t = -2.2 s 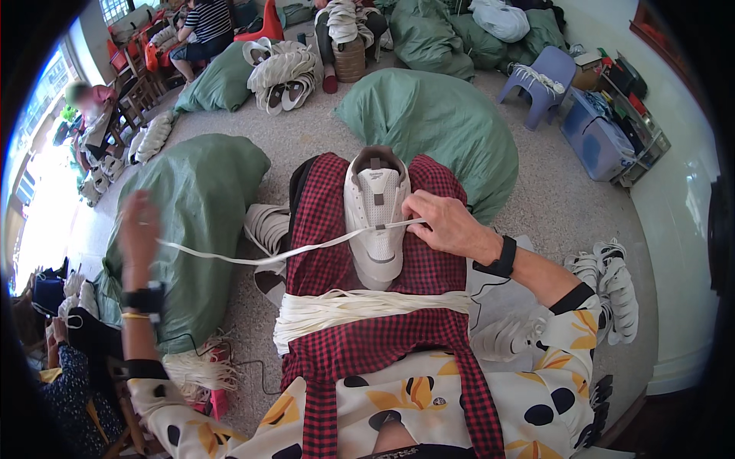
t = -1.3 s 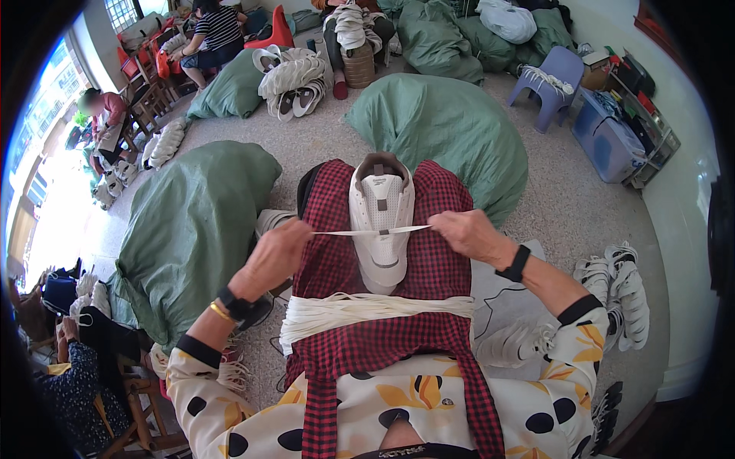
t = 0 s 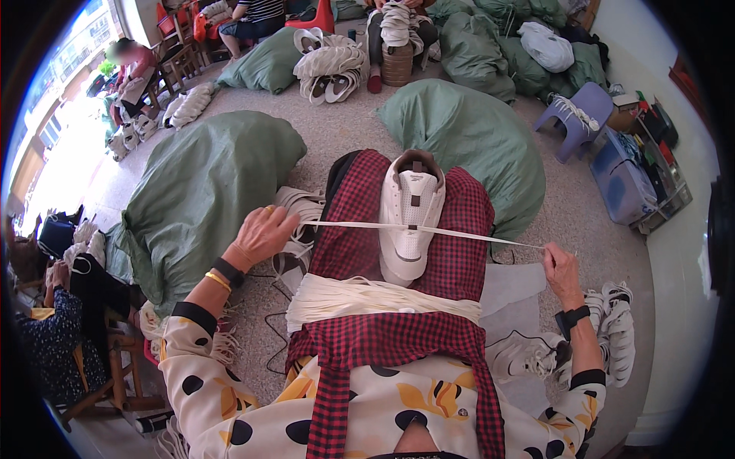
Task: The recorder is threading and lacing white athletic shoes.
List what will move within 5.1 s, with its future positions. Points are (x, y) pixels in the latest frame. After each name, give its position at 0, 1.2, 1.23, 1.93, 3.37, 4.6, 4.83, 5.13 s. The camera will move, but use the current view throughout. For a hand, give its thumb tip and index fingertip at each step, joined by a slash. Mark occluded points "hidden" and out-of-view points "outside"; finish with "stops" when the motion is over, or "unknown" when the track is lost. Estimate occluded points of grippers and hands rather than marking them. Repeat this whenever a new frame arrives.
left hand: (286, 228)/(291, 222) (172, 190)/(173, 174) (210, 177)/(214, 160) (383, 224)/(383, 222) (379, 231)/(387, 223) (419, 168)/(409, 171) (416, 174)/(422, 170) (431, 188)/(435, 203)
right hand: (547, 252)/(548, 251) (546, 220)/(543, 213) (514, 212)/(510, 208) (430, 234)/(436, 230) (434, 233)/(428, 229) (431, 173)/(426, 185) (433, 178)/(426, 185) (439, 177)/(431, 184)

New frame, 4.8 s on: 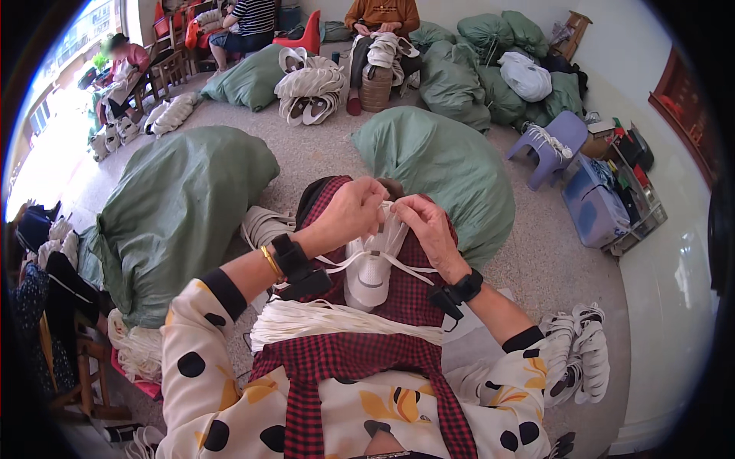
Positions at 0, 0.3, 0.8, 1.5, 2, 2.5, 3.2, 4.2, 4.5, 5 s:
white shoelace: (373, 254) (375, 254) (374, 214) (367, 211) (371, 205) (369, 183) (379, 238) (372, 240) (385, 225) (387, 222)
left hand: (382, 201)/(388, 196) (395, 214)/(399, 229) outside outside outside outside (346, 244)/(353, 241) (345, 241)/(340, 236) (383, 275)/(380, 263) (383, 252)/(389, 249)
right hand: (398, 205)/(391, 211) (404, 204)/(396, 210) (384, 268)/(376, 221) (396, 276)/(394, 267) (413, 252)/(411, 240) (365, 195)/(359, 212) (394, 179)/(395, 206) (385, 180)/(389, 206) (381, 178)/(384, 204) (378, 178)/(379, 203)

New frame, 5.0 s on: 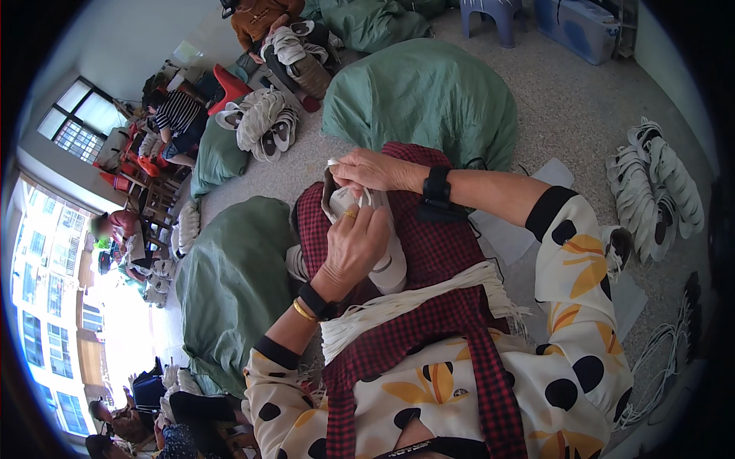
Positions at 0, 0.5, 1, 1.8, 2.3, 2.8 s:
white shoelace: (365, 199) (362, 221) (339, 169) (369, 216) (365, 197) (366, 203)
white athletic shoe: (365, 220) (365, 226) (372, 223) (366, 228) (365, 226) (353, 232)
left hand: (380, 227)/(381, 222) (361, 265)/(350, 251) (396, 286)/(396, 259) (368, 247)/(362, 245) (382, 248)/(364, 248) (386, 247)/(374, 239)
right hand: (329, 170)/(350, 186) (334, 167)/(357, 184) (287, 103)/(308, 117) (344, 201)/(367, 209) (336, 119)/(358, 135) (325, 124)/(343, 144)

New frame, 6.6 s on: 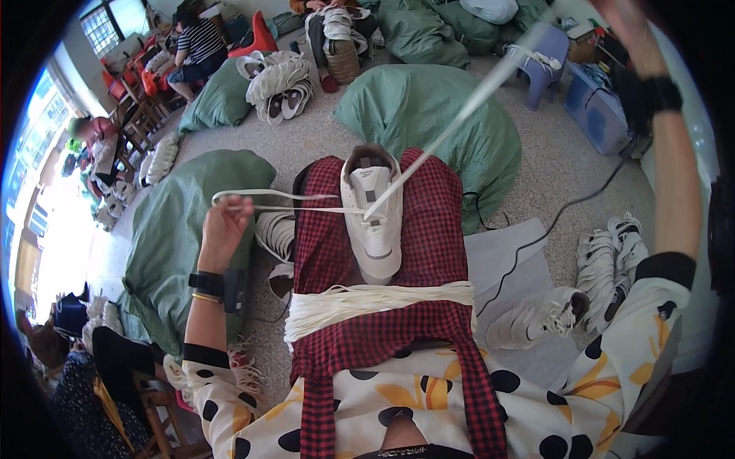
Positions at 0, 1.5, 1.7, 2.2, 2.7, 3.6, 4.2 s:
white shoelace: (370, 212) (369, 223) (373, 224) (379, 215) (381, 216) stops
left hand: (216, 192)/(230, 192) (84, 263)/(82, 252) (82, 290)/(73, 281) (344, 201)/(348, 195) (348, 214)/(346, 212) (361, 218)/(360, 211) (351, 217)/(360, 213)

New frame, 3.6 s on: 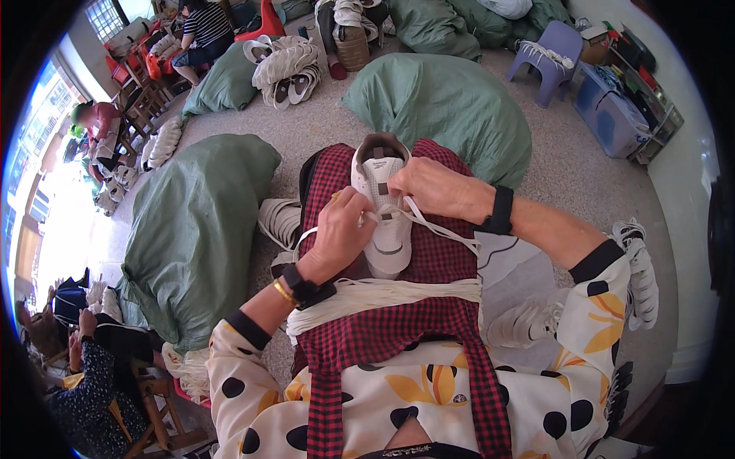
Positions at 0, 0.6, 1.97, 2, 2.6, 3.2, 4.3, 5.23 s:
left hand: (365, 211)/(365, 204) (356, 210)/(364, 206) (385, 165)/(399, 177) (386, 165)/(399, 176) (215, 172)/(205, 158) (365, 209)/(360, 202) (355, 203)/(348, 192) (364, 199)/(361, 199)
right hand: (403, 199)/(394, 189) (416, 195)/(414, 194) (393, 194)/(395, 180) (391, 191)/(393, 178) (496, 151)/(500, 144) (404, 188)/(418, 193) (408, 173)/(411, 170) (404, 219)/(404, 210)

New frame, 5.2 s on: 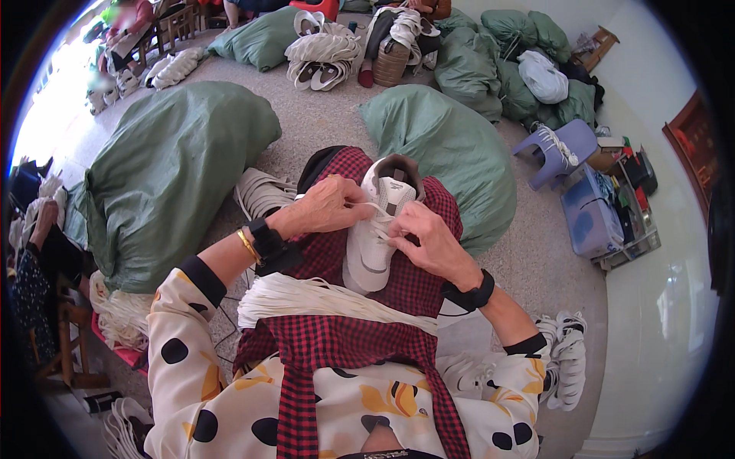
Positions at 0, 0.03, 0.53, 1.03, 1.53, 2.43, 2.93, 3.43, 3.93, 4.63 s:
left hand: (364, 208)/(358, 207) (364, 208)/(358, 207) (327, 186)/(313, 196) (356, 210)/(349, 209) (348, 208)/(340, 203) (101, 127)/(109, 115) (255, 138)/(270, 129) (349, 206)/(351, 203) (347, 208)/(351, 205) (364, 203)/(366, 197)
right hand: (394, 241)/(398, 233) (396, 240)/(399, 233) (397, 227)/(397, 213) (415, 226)/(421, 220) (428, 227)/(427, 223) (591, 237)/(589, 232) (489, 224)/(486, 221) (409, 220)/(417, 221) (401, 221)/(406, 212) (404, 217)/(398, 204)

